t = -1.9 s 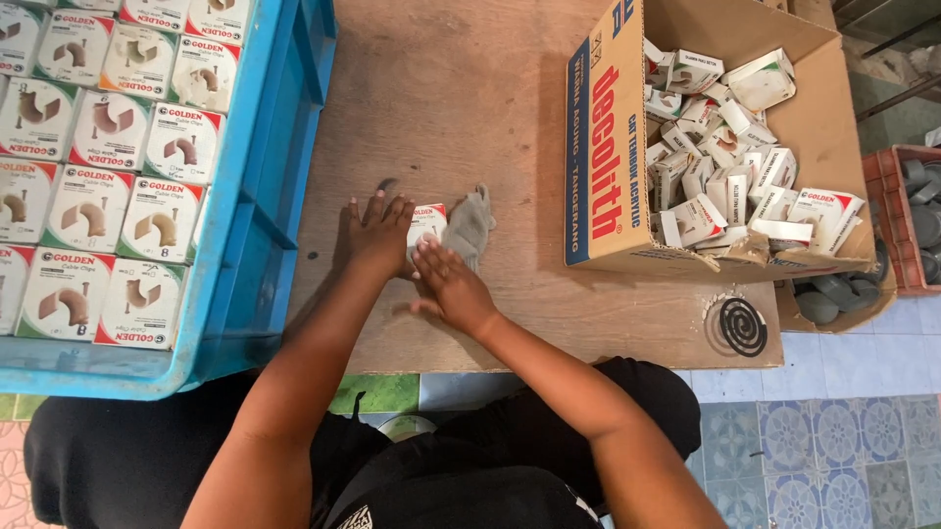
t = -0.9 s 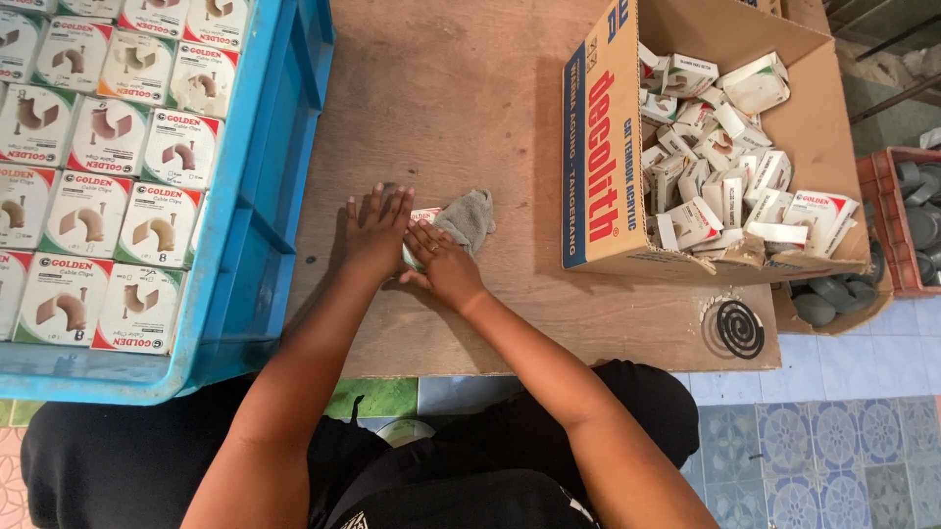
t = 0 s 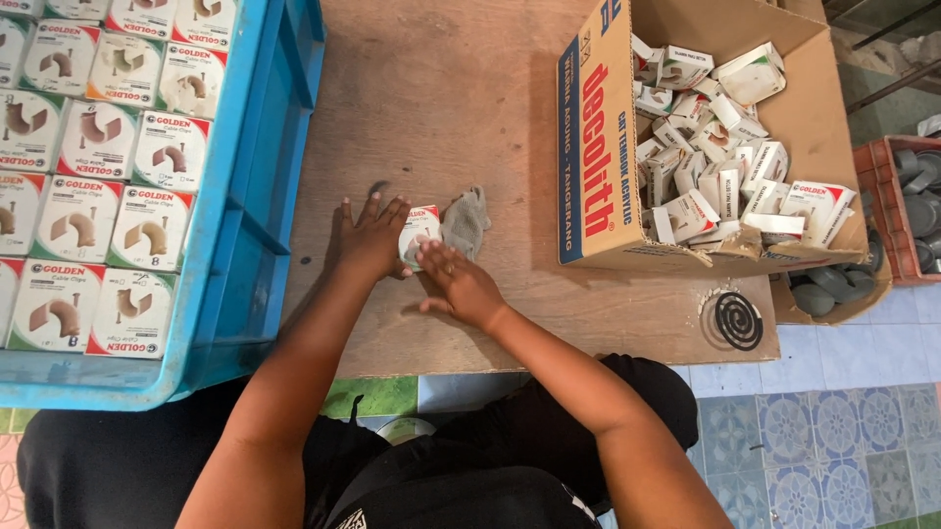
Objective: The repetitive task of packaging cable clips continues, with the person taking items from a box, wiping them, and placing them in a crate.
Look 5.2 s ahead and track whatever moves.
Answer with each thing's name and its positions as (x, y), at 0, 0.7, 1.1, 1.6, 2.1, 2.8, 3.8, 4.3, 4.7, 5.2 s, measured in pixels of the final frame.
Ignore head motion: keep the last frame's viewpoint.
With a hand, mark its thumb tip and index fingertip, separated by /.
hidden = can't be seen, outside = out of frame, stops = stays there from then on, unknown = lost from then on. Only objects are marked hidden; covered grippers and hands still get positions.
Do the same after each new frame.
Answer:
small white Golden cable clip box: (418, 237) (418, 238) (416, 243) (419, 243) (422, 240) (421, 230) (423, 215) (412, 232) stops
grey wiping cloth with red edge: (463, 228) (461, 227) (461, 219) (464, 218) (471, 210) (472, 207) (470, 213) (470, 213) (466, 214) (461, 220)
left hand: (411, 275)/(407, 203) (410, 287)/(407, 207) (408, 277)/(404, 192) (409, 275)/(409, 198) (410, 277)/(408, 207) (406, 256)/(415, 194) (414, 210)/(411, 213) (410, 265)/(409, 246) stops
right hand: (417, 313)/(416, 255) (408, 299)/(400, 256) (397, 254)/(397, 217) (408, 252)/(418, 215) (425, 229)/(444, 198) (427, 261)/(422, 193) (431, 216)/(423, 196) (423, 271)/(414, 240) (438, 217)/(437, 198) (434, 236)/(426, 227)

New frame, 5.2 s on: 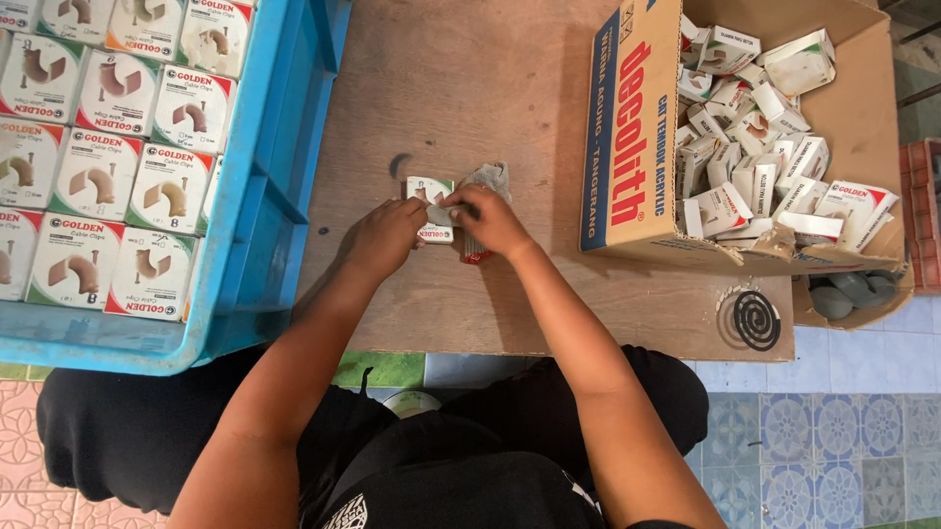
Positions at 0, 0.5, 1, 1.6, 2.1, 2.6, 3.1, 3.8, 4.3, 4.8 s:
left hand: (427, 241)/(425, 225) (420, 242)/(415, 216) (408, 247)/(417, 194) (412, 245)/(420, 181) (412, 237)/(421, 178) (411, 242)/(423, 161) (408, 246)/(416, 164) (407, 243)/(406, 153) stops
right hand: (451, 213)/(443, 203) (457, 256)/(432, 232) (458, 258)/(430, 237) (434, 254)/(419, 221) (407, 237)/(429, 186) (410, 225)/(429, 180) (408, 226)/(432, 182) (397, 270)/(407, 214) (398, 255)/(409, 205) (400, 248)/(411, 200)

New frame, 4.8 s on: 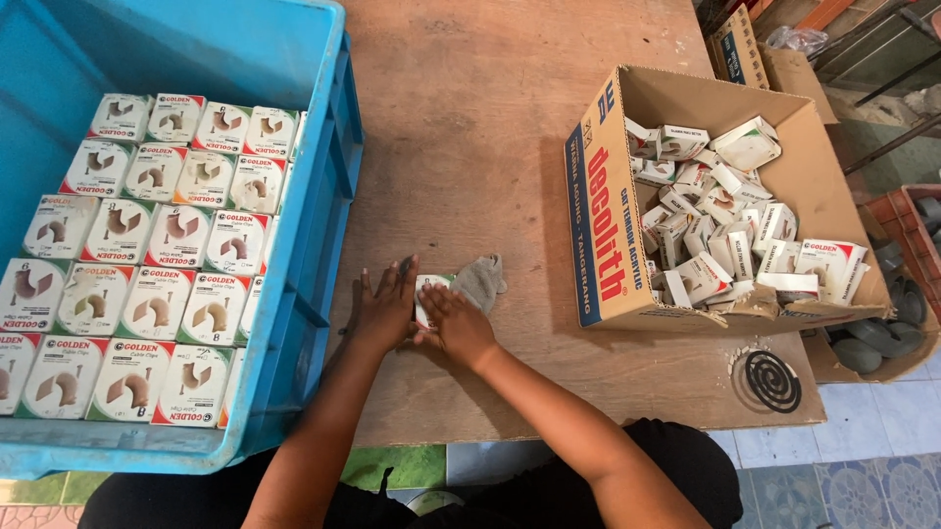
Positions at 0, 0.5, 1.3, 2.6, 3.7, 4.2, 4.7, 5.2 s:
right hand: (412, 338)/(419, 294) (421, 349)/(422, 304) (449, 360)/(435, 326) (413, 343)/(432, 291) (412, 329)/(422, 283) (413, 332)/(418, 293) (410, 338)/(418, 294) (423, 363)/(423, 316)

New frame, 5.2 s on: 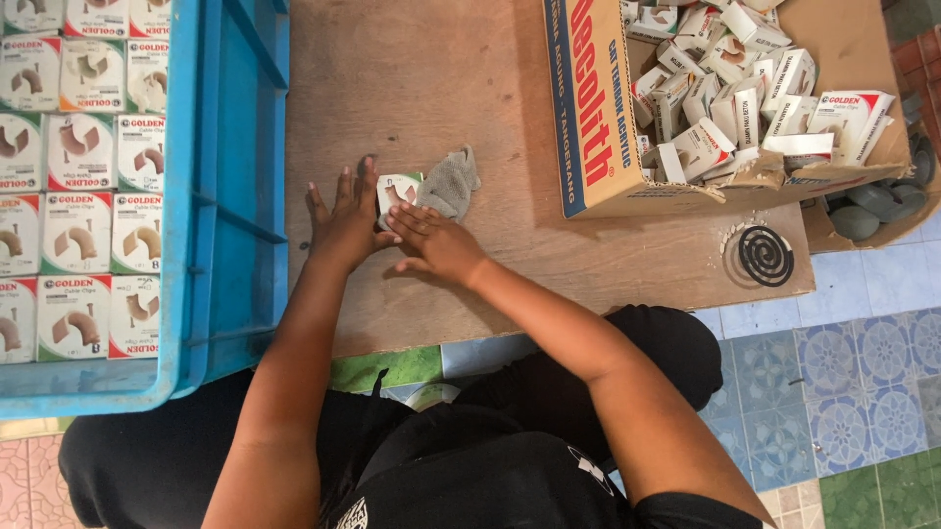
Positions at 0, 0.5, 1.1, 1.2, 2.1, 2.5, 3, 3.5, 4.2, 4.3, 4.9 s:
right hand: (394, 270)/(388, 220) (391, 269)/(389, 221) (413, 245)/(407, 205) (393, 244)/(396, 199) (394, 225)/(402, 177) (399, 240)/(404, 191) (394, 238)/(394, 196) (374, 228)/(382, 179) (391, 253)/(401, 200) (396, 282)/(401, 225) (384, 264)/(379, 221)

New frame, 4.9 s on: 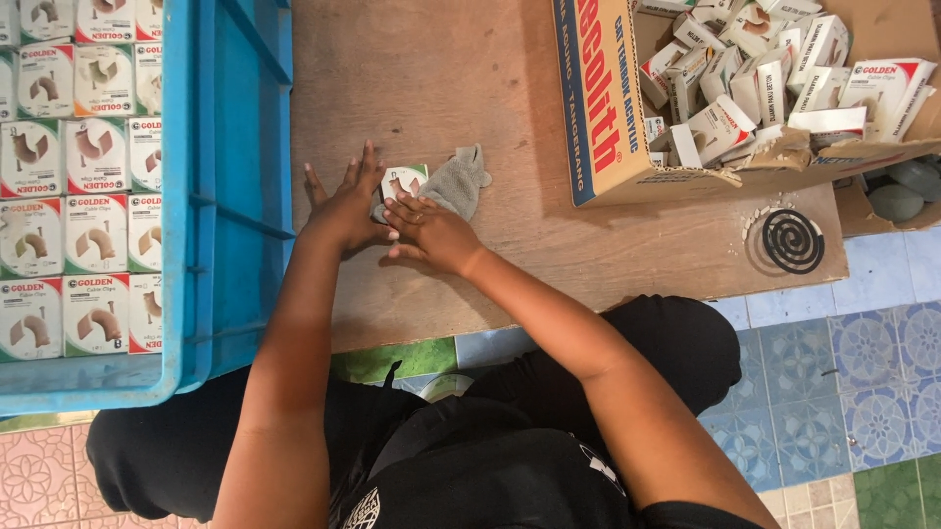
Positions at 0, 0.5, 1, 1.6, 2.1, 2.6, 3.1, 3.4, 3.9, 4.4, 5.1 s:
right hand: (389, 257)/(384, 214) (395, 216)/(406, 169) (377, 217)/(383, 174) (389, 209)/(402, 167) (402, 232)/(411, 184) (399, 260)/(391, 217) (388, 239)/(385, 197) (382, 226)/(382, 183) (395, 230)/(398, 185) (392, 255)/(390, 204) (400, 233)/(401, 193)

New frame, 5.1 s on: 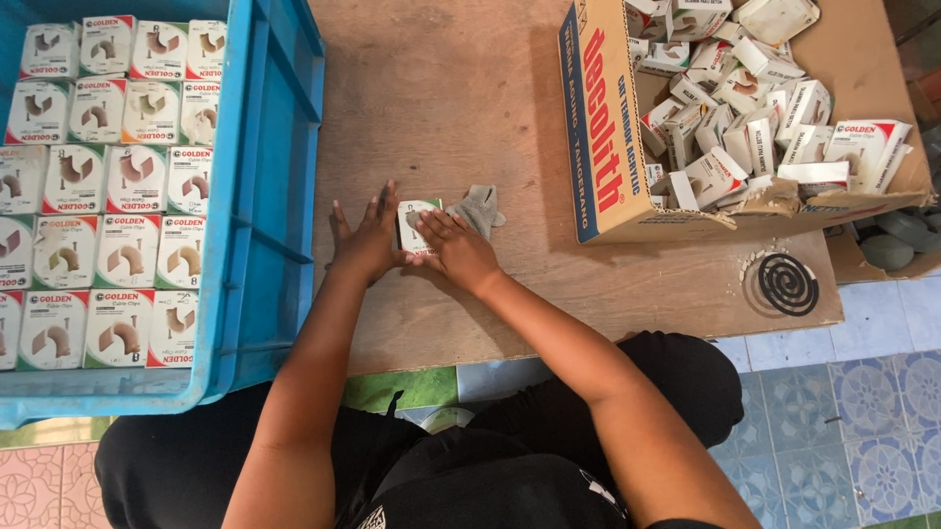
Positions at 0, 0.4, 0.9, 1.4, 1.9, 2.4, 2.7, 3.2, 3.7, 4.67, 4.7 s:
small white Golden cable clip box: (421, 229) (420, 229) (424, 229) (420, 233) (422, 232) (411, 207) (415, 215) (414, 214) (415, 233) stops
left hand: (415, 259)/(390, 184) (411, 256)/(401, 183) (417, 259)/(405, 185) (415, 260)/(404, 187) (415, 264)/(414, 186) (400, 233)/(400, 181) (398, 238)/(407, 205) (407, 221)/(411, 213) (424, 269)/(415, 227) (421, 271)/(414, 239) (421, 271)/(414, 239)
right hand: (413, 262)/(416, 225) (400, 246)/(419, 201) (418, 309)/(424, 254) (416, 213)/(437, 185) (430, 269)/(421, 204) (417, 228)/(402, 201) (423, 230)/(411, 209) (432, 227)/(419, 204) (425, 274)/(419, 247) (423, 291)/(423, 250) (423, 292)/(423, 247)

